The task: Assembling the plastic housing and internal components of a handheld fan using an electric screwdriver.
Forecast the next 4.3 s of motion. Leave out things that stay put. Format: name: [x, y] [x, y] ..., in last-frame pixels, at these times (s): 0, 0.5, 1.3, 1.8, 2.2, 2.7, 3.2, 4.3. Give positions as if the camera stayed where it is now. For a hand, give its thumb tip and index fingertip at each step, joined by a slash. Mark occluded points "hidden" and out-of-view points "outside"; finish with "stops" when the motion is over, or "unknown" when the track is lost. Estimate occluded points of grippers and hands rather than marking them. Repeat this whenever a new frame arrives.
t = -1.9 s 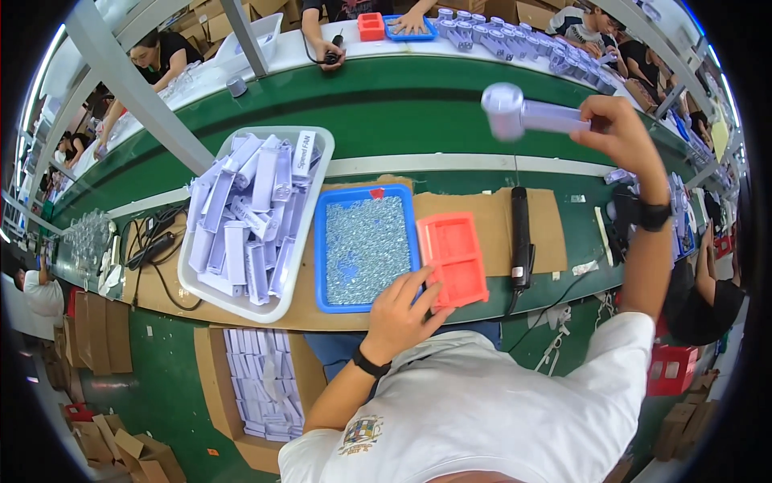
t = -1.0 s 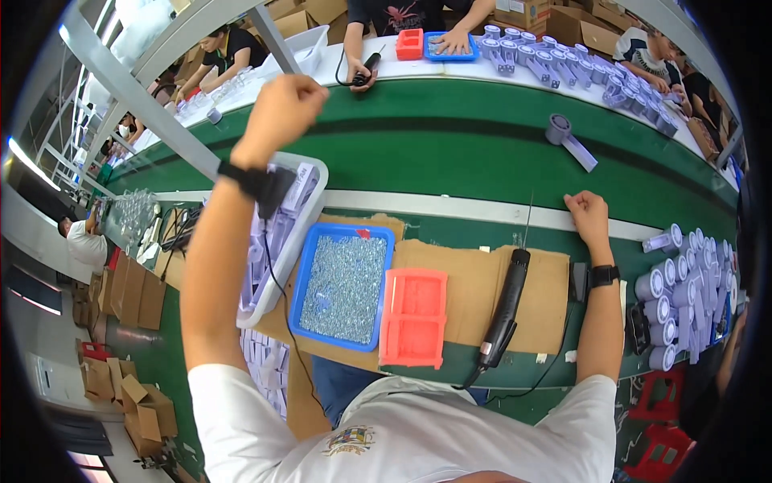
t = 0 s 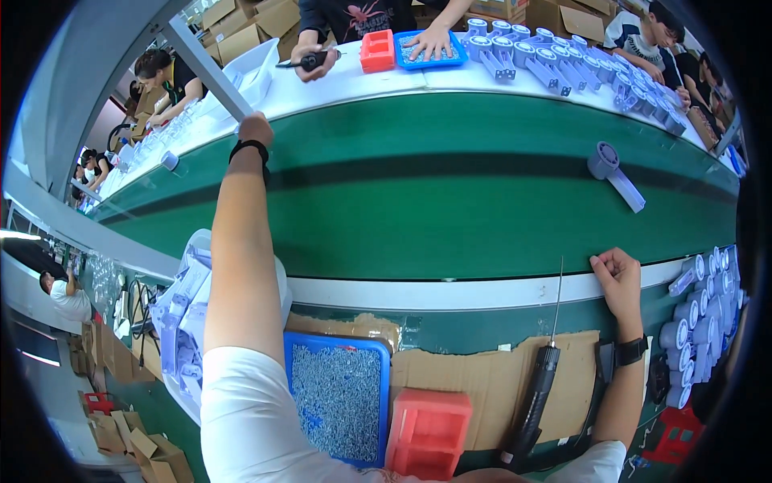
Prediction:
round lavender fan head: hidden [319, 196] [275, 472] [287, 469] outside outside outside outside
lavender fan handle shell: hidden hidden hidden [210, 367] outside outside outside outside
left hand: [256, 128]/[254, 127] [285, 147]/[294, 143] outside/[248, 434] [304, 480]/[266, 443] outside outside/[356, 480] outside/[369, 480] outside
right hand: [593, 257]/[598, 265] [606, 324]/[613, 284] [299, 470]/[258, 445] [231, 350]/[237, 336] outside/[325, 476] outside/[473, 459] outside outside

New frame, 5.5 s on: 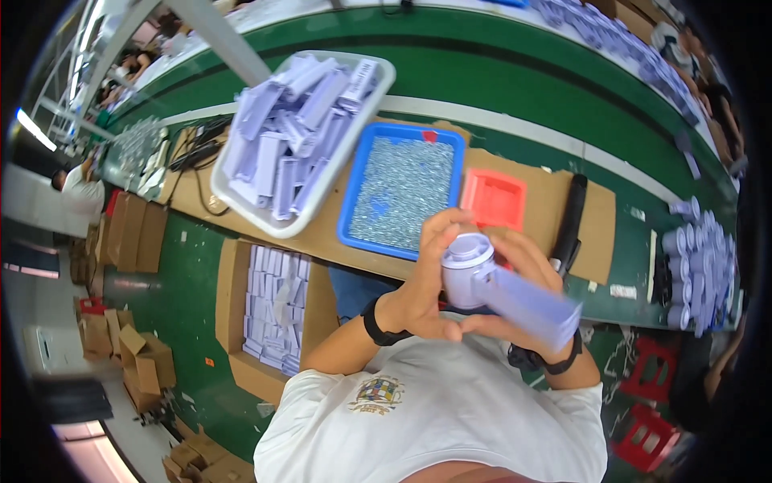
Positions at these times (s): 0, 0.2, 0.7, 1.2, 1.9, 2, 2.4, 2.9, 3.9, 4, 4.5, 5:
round lavender fan head: [468, 268] [513, 240] [493, 249] stops
lavender fan handle shell: [528, 307] [567, 269] [509, 270] [509, 270] [509, 270] [509, 270] [509, 270] [516, 269] stops
black electric screwdriver: [569, 225] [569, 225] [569, 225] [582, 231] hidden hidden [672, 408] [672, 367] [644, 357] [642, 362] [670, 362] [673, 368]
left hand: [474, 334]/[478, 251] [484, 276]/[476, 218] [411, 240]/[408, 231] [419, 227]/[418, 223] [445, 247]/[450, 241] [447, 251]/[453, 244] [472, 263]/[476, 256] [492, 270]/[494, 259] [489, 276]/[498, 251] [489, 275]/[494, 252] [489, 273]/[485, 261] [488, 274]/[489, 261]
right hand: [474, 299]/[493, 246] [503, 278]/[529, 220] [535, 266]/[531, 230] [586, 246]/[575, 235] unknown

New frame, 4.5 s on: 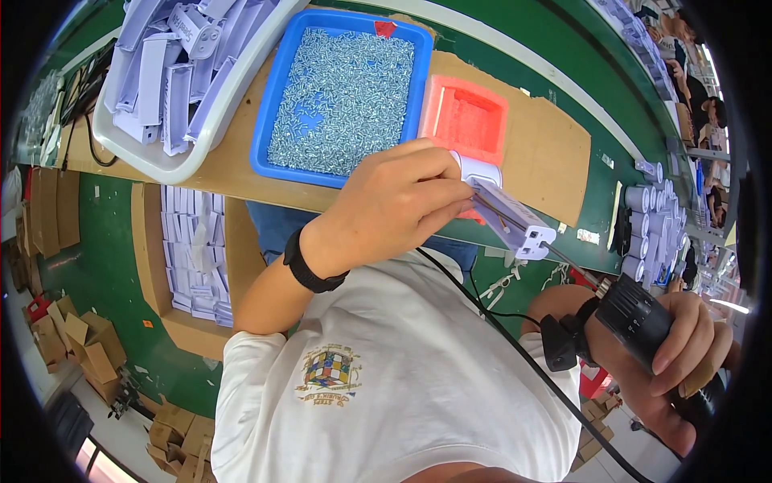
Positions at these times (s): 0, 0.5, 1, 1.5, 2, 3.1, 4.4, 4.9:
black electric screwdriver: [667, 348] [665, 350] [664, 349] [653, 357] [651, 354] [642, 362] [665, 365] [656, 356]
left hand: [463, 209]/[461, 196] [461, 211]/[466, 195] [458, 213]/[468, 190] [463, 217]/[472, 185] [459, 217]/[477, 182] [458, 218]/[474, 186] [391, 169]/[390, 150] [378, 161]/[379, 160]

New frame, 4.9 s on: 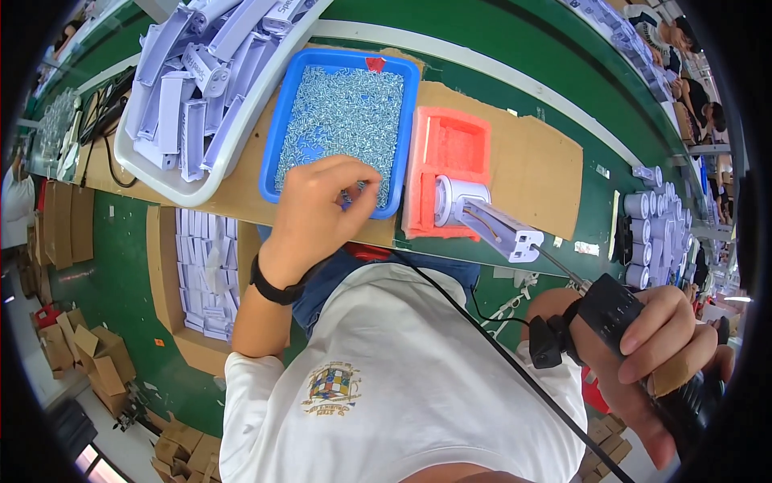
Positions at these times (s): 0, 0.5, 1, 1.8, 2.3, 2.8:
left hand: [373, 188]/[374, 187] [435, 212]/[444, 206] [447, 220]/[457, 211] [451, 223]/[462, 210] [449, 226]/[456, 201] [449, 225]/[457, 202]

